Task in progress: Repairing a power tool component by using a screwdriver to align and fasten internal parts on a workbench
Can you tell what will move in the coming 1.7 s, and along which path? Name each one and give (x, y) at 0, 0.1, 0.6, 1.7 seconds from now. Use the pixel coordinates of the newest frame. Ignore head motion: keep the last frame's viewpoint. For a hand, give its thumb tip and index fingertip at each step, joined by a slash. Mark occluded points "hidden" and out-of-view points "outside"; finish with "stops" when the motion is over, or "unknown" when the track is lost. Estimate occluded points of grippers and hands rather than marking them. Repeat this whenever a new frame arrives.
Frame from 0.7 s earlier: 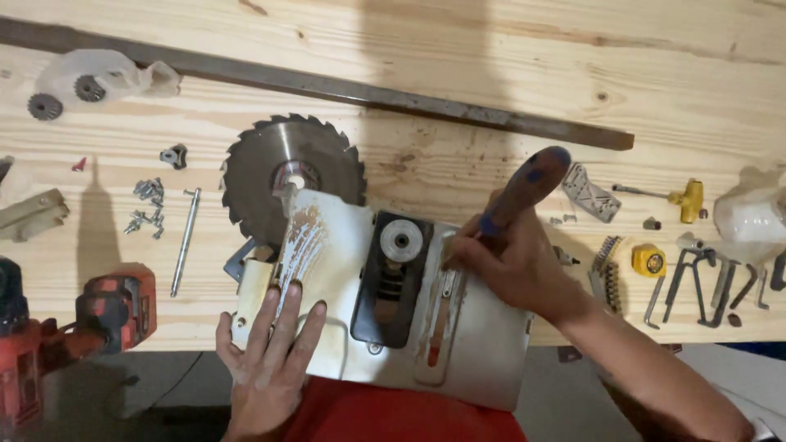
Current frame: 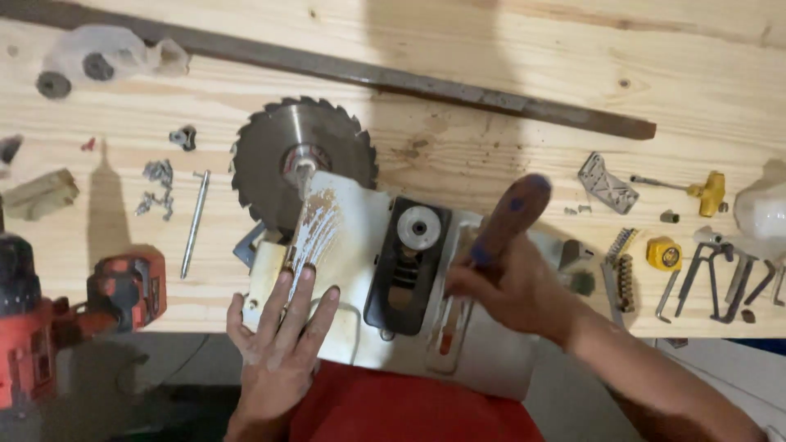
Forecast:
brush with worn blue-brown handle: (497, 233) (494, 259) (507, 246) (477, 288)
right hand: (445, 277)/(449, 296) (440, 299)/(446, 316) (439, 297)/(447, 315) (428, 322)/(430, 326)

